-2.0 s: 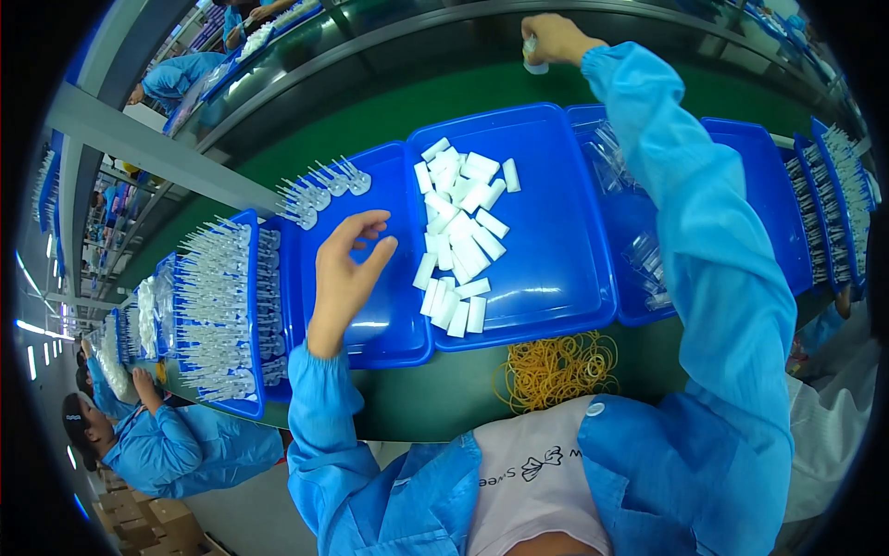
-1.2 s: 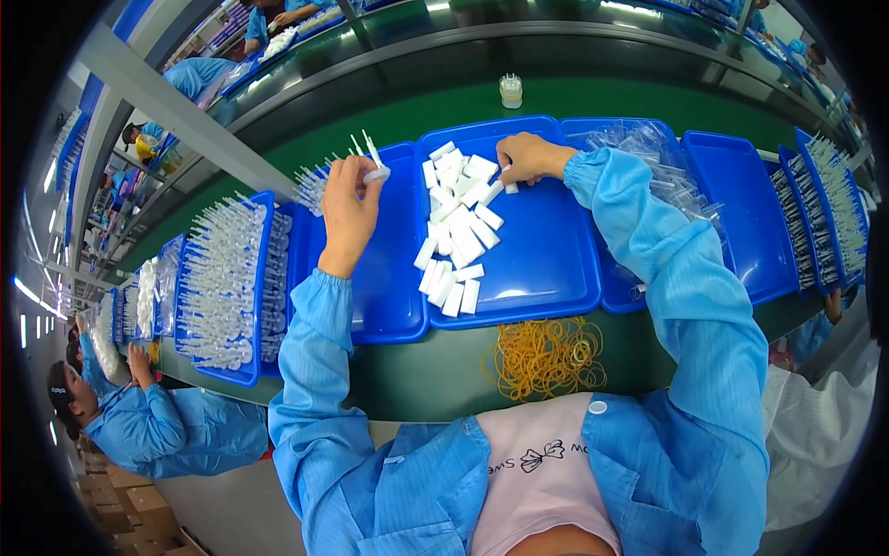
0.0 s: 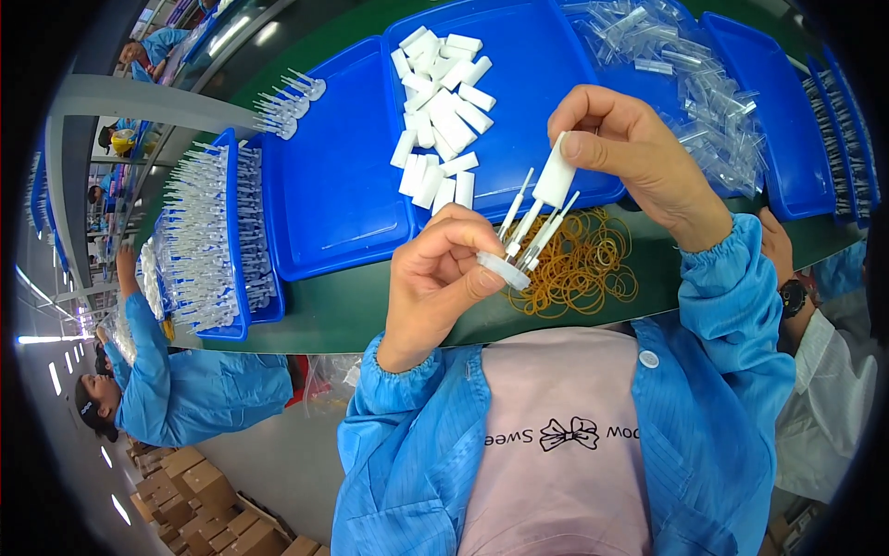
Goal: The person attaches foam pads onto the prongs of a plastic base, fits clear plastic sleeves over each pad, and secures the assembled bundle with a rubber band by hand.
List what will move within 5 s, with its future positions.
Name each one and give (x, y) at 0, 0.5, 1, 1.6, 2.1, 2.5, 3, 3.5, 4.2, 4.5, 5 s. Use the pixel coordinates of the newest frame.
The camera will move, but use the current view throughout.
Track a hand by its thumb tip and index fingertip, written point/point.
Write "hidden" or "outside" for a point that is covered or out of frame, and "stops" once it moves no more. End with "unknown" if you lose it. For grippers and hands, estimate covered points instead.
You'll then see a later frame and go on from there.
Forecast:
pronged plastic base: (506, 267) (513, 247) (498, 244) (457, 232) (468, 233) (483, 238) (483, 227) (498, 227) (429, 211) (438, 213) (457, 220)
white foam pad: (556, 174) (538, 214) (514, 207) (473, 197) (492, 197) (510, 204) (517, 196) (527, 209) (450, 184) (460, 189) (465, 186)
white foam pad: (476, 97) (476, 97) (476, 97) (487, 90) (515, 106) (521, 142) (508, 181) (509, 192) (441, 179) (452, 181) hidden
white foam pad: (472, 115) (472, 115) (472, 115) (472, 115) (472, 115) (472, 115) (472, 115) (472, 115) (472, 115) (482, 90) (481, 98)
left hand: (504, 274)/(496, 250) (527, 261)/(500, 230) (504, 261)/(483, 233) (449, 238)/(442, 215) (460, 241)/(455, 218) (480, 244)/(475, 224) (492, 239)/(415, 163) (494, 233)/(457, 184) (422, 212)/(415, 191) (433, 212)/(426, 190) (455, 226)/(448, 207)
right hand: (569, 141)/(557, 137) (555, 191)/(559, 186) (517, 163)/(517, 162) (507, 93)/(501, 83) (533, 82)/(515, 90) (534, 112)/(517, 113) (524, 158)/(513, 154) (524, 171)/(512, 168) (511, 111)/(509, 101) (508, 93)/(487, 76) (480, 108)/(474, 89)

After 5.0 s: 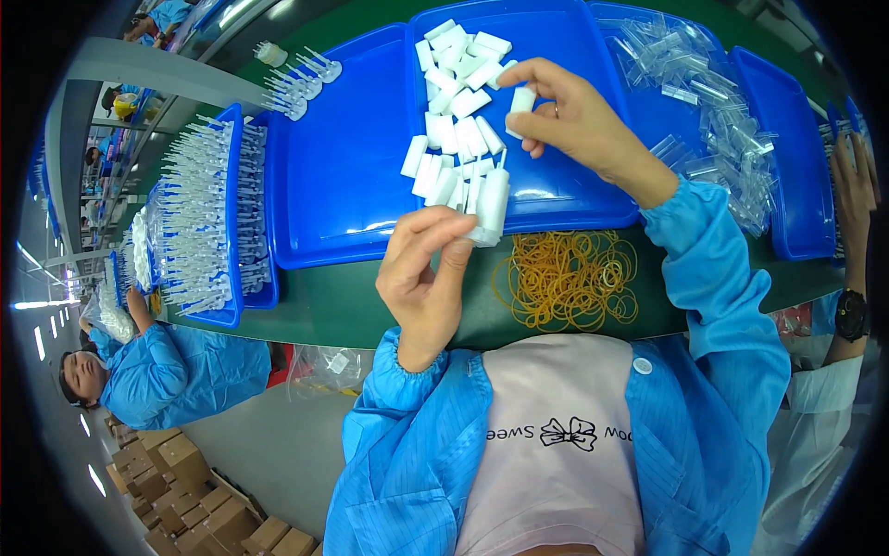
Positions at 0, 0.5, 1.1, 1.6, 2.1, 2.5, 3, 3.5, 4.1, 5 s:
pronged plastic base: (478, 234) (503, 240) (504, 246) (492, 247) (411, 211) (461, 224) (510, 228) (514, 231) (510, 234) (427, 205)
white foam pad: (493, 202) (523, 209) (534, 211) (518, 228) hidden hidden hidden hidden hidden hidden
white foam pad: (521, 111) (522, 123) (512, 197) (496, 212) hidden hidden hidden hidden hidden hidden
white foam pad: hidden hidden hidden hidden (502, 130) (523, 97) (518, 119) (543, 138) (512, 184) (427, 164)
white foam pad: hidden hidden (488, 135) (488, 135) (488, 135) (488, 135) (488, 135) (488, 135) (498, 140) (506, 144)
left hand: (472, 237)/(467, 216) (500, 244)/(501, 224) (506, 249)/(476, 205) (483, 244)/(464, 223) (402, 217)/(382, 191) (452, 230)/(446, 207) (501, 231)/(504, 209) (510, 234)/(490, 187) (507, 239)/(430, 167) (420, 210)/(407, 187)
right hand: (510, 116)/(504, 95) (509, 109)/(484, 115) (516, 157)/(505, 161) (501, 190)/(496, 172) (511, 131)/(504, 118) (524, 110)/(506, 80) (525, 89)/(498, 94) (542, 105)/(526, 109) (533, 160)/(505, 129) (520, 136)/(502, 122)

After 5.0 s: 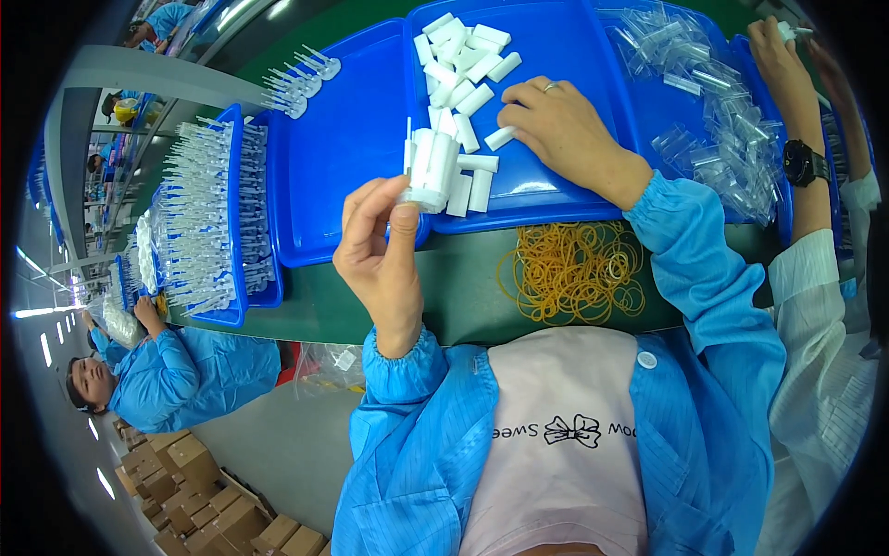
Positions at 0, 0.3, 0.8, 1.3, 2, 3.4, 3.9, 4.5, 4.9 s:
pronged plastic base: (422, 199) (466, 227) (490, 244) (512, 248) (520, 250) (522, 241) (509, 233) (521, 229) (557, 261)
white foam pad: (500, 136) (493, 117) (500, 141) (534, 154) (538, 209) hidden hidden hidden hidden
clear plastic sleeve: hidden hidden hidden hidden hidden hidden hidden (680, 120) (615, 252)
left hand: (415, 204)/(402, 182) (451, 227)/(449, 206) (482, 246)/(483, 222) (502, 271)/(520, 248) (538, 299)/(489, 206) (509, 245)/(501, 206) (477, 222)/(472, 196) (506, 227)/(493, 205) (544, 266)/(538, 243)
right hand: (514, 128)/(496, 114) (514, 116)/(501, 102) (527, 124)/(502, 105) (558, 120)/(534, 114) (575, 224)/(571, 208) (541, 256)/(537, 178) (663, 130)/(680, 111) (691, 123)/(700, 81) (606, 275)/(617, 215)

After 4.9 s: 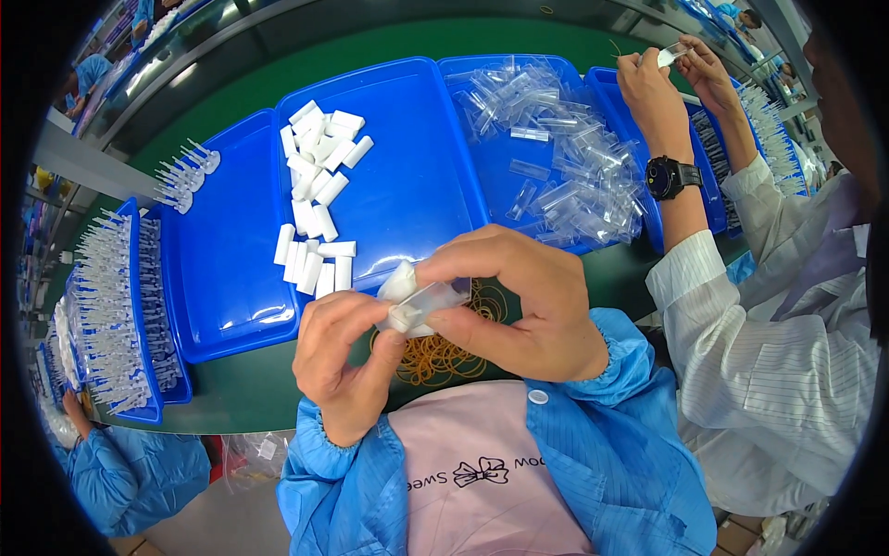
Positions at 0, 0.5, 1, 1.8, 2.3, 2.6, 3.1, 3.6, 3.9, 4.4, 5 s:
pronged plastic base: (404, 320) (389, 325) hidden hidden (367, 323) (359, 315) (359, 279) (375, 263) (387, 270) (383, 277) (382, 278)
clear plastic sleeve: (433, 302) (441, 289) (430, 273) (436, 266) (423, 276) (424, 271) (422, 234) (456, 229) (447, 254) (429, 269) (432, 284)
left hand: (396, 327)/(383, 308) (401, 321)/(392, 306) (388, 310)/(379, 300) (393, 303)/(374, 308) (393, 306)/(358, 298) (388, 303)/(357, 299) (395, 279)/(353, 243) (387, 277)/(361, 232) (402, 288)/(372, 240) (399, 295)/(369, 244) (395, 300)/(370, 248)
right hand: (432, 322)/(427, 271) (446, 303)/(441, 249) (439, 284)/(442, 236) (434, 284)/(446, 245) (445, 279)/(430, 249) (449, 272)/(430, 245) (454, 233)/(441, 197) (486, 215)/(482, 188) (472, 246)/(477, 224) (456, 262)/(459, 240) (448, 262)/(404, 222)

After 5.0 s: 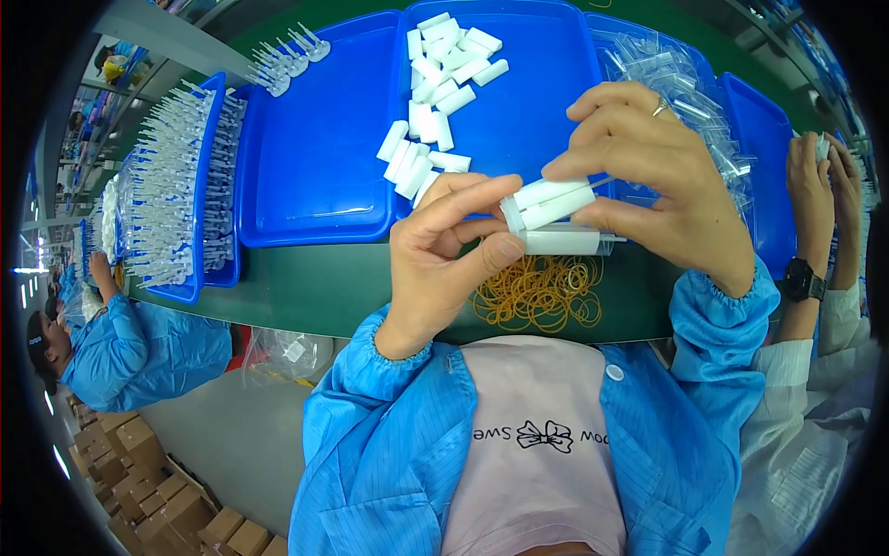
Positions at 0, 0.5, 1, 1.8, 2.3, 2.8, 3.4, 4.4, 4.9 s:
pronged plastic base: (514, 218) (496, 203) (489, 204) (498, 213) (498, 228) (490, 222) (476, 221) (501, 239) (514, 248)
clear plastic sleeve: (567, 243) (572, 202) (533, 198) hidden hidden hidden hidden hidden hidden
clear plastic sleeve: hidden hidden hidden (607, 174) (599, 196) (590, 194) (561, 202) (564, 249) (565, 259)
left hand: (520, 247)/(509, 182) (520, 224)/(512, 183) (496, 207)/(486, 166) (517, 231)/(507, 183) (523, 243)/(517, 200) (509, 228)/(512, 192) (500, 214)/(498, 189) (512, 265)/(491, 203) (527, 277)/(505, 209)
right hand: (591, 226)/(565, 167) (566, 216)/(554, 179) (650, 139)/(647, 118) (624, 194)/(631, 110) (616, 213)/(614, 156) (608, 211)/(612, 154) (585, 221)/(590, 171) (597, 261)/(614, 232) (594, 273)/(612, 246)

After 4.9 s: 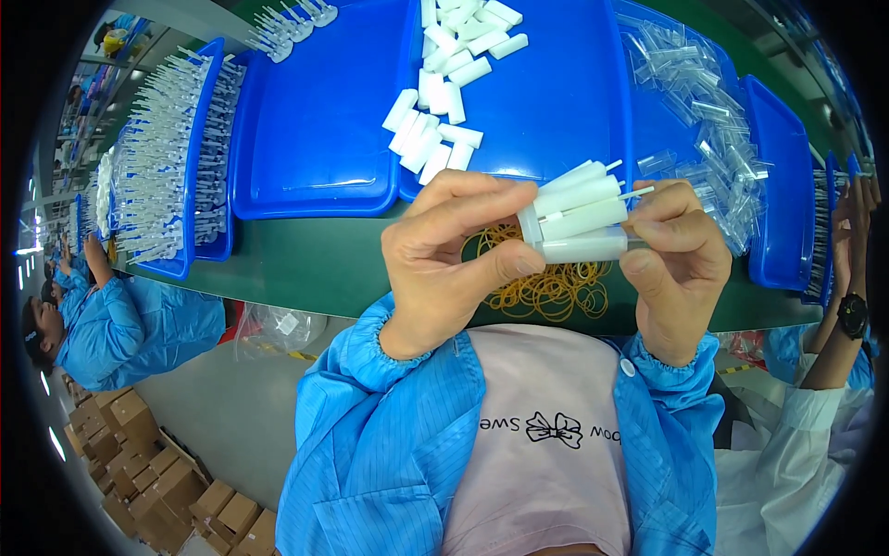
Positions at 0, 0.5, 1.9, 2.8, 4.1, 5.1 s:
pronged plastic base: (531, 231) (473, 165) (527, 212) (512, 225) (518, 208) (537, 225)
clear plastic sleeve: (585, 246) (534, 168) hidden hidden hidden hidden
clear plastic sleeve: hidden hidden (643, 171) (603, 180) (609, 175) (595, 237)
left hand: (542, 262)/(523, 187) (471, 177)/(458, 128) (533, 242)/(522, 186) (537, 219)/(541, 182) (519, 225)/(503, 167) (542, 250)/(530, 184)
right hand: (613, 263)/(635, 237) (690, 110)/(694, 96) (661, 163)/(649, 148) (620, 177)/(619, 160) (636, 169)/(632, 138) (627, 244)/(647, 225)

